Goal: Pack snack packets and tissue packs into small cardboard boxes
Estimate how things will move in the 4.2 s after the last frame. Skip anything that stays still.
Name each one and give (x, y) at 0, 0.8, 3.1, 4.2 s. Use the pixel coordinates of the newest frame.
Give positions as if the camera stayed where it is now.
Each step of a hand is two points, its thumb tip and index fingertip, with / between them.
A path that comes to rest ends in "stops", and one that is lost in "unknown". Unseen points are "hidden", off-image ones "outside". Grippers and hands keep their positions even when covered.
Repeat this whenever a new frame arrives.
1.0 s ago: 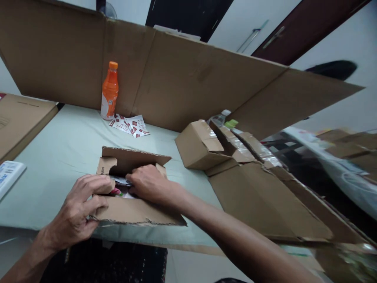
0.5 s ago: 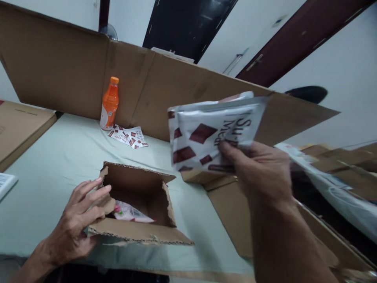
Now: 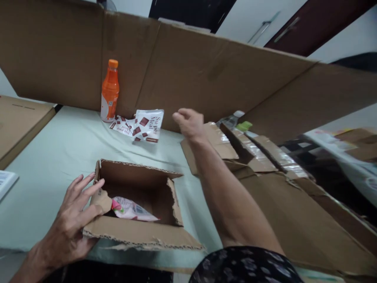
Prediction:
small cardboard box with torn flaps: (138, 206) (133, 206) (31, 95) (31, 95)
small brown cardboard box: (209, 149) (209, 149) (204, 150) (159, 228)
pink snack packet: (133, 210) (154, 176) (116, 124) (116, 124)
right hand: (168, 115)/(168, 122) (160, 168)/(156, 174) (211, 149)/(208, 145) (162, 217)/(149, 207)

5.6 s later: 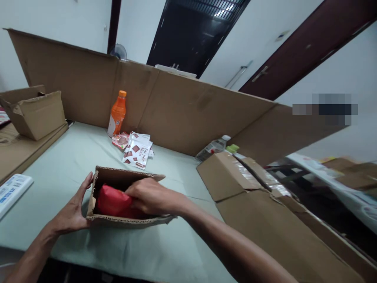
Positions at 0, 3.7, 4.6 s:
small brown cardboard box: (127, 198) (77, 122) (77, 122)
long brown cardboard box: (271, 232) (171, 236) (132, 198)
plain red snack packet: (117, 202) (124, 142) (124, 142)
left hand: (100, 219)/(89, 172) (135, 251)/(135, 189) (98, 219)/(91, 172)
right hand: (137, 201)/(135, 208) (177, 249)/(165, 235) unknown

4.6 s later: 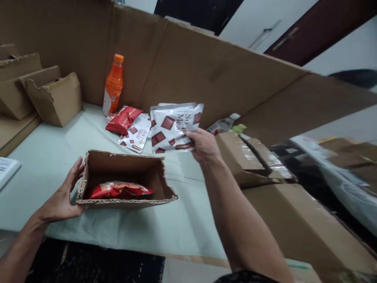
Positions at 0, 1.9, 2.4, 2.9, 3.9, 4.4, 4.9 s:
long brown cardboard box: (125, 181) outside hidden hidden hidden hidden (5, 99)
long taped cardboard box: (239, 156) (239, 156) (239, 156) (232, 152) (201, 226) (197, 229) (151, 223)
red-edged cereal packet: hidden hidden hidden hidden (198, 230) (173, 206) (248, 134)
left hand: (88, 205)/(77, 158) outside unknown

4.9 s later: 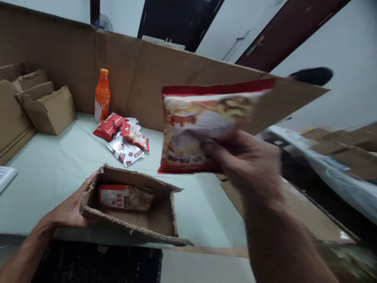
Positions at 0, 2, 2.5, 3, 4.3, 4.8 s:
long taped cardboard box: (133, 204) (22, 129) (43, 128) stops
oblong cardboard box with torn flap: (306, 212) (306, 212) (306, 212) (280, 202) (156, 214) (158, 212)
red-edged cereal packet: (209, 127) (135, 151) stops
purple and white tissue pack: hidden hidden hidden hidden (161, 216) (164, 185)
left hand: (99, 220)/(99, 170) (24, 149)/outside unknown
right hand: (203, 146)/(202, 143) (145, 168)/(143, 166) (181, 185)/(177, 179) (279, 187)/(306, 203) (166, 226)/(151, 205) unknown

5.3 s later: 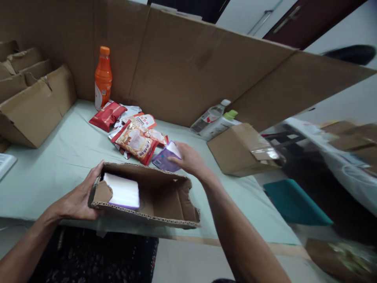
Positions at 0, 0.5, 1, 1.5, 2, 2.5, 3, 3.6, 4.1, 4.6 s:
oblong cardboard box with torn flap: (144, 195) (136, 198) (133, 198) (65, 129) (74, 97) stops
cardboard box with shiny tape: (243, 149) (243, 149) (243, 149) (243, 149) (243, 149) (241, 143) (235, 206) (167, 236) (145, 231) (132, 200)
purple and white tissue pack: (167, 157) (178, 150) stops
purple and white tissue pack: (122, 192) (116, 189) (187, 167) (166, 166) stops
large glossy noodle packet: hidden hidden hidden hidden hidden hidden hidden (168, 244) (136, 219) (225, 57)
left hand: (102, 207)/(102, 161) (104, 216)/(102, 162) (100, 213)/(101, 163) (59, 151)/(12, 126) (83, 108)/(43, 94) (85, 139)/(68, 123) (116, 172)/(118, 162) (120, 246)/(122, 177) (110, 234)/(112, 175) (96, 219)/(95, 168)
right hand: (169, 152)/(172, 142) (125, 205)/(108, 176) (195, 177)/(196, 159) (173, 182)/(179, 169) (203, 175)/(216, 163) (256, 138)/(256, 142) (292, 235)/(283, 229) outside (152, 226)/(145, 230) (208, 87)/(201, 91)

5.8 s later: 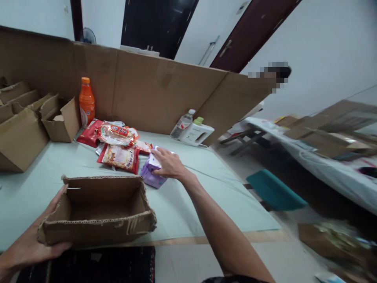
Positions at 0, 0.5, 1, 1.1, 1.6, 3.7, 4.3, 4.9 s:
cardboard box with shiny tape: (99, 212) (102, 200) (104, 189) (107, 185) (108, 186) (105, 187) (108, 192) (109, 189)
red-edged cereal packet: (120, 157) (117, 157) (129, 159) stops
purple and white tissue pack: (165, 154) (173, 151) stops
purple and white tissue pack: (153, 171) (159, 161) stops
large glossy noodle packet: (118, 134) (118, 134) (118, 134) (118, 134) (118, 134) (159, 104) (103, 176) (100, 192)
right hand: (152, 170)/(149, 151) (131, 171)/(128, 156) (139, 166)/(138, 157) (142, 170)/(139, 164) (142, 181)/(133, 171) (185, 122)/(182, 122) (136, 174)/(129, 182) (122, 200)/(112, 202)

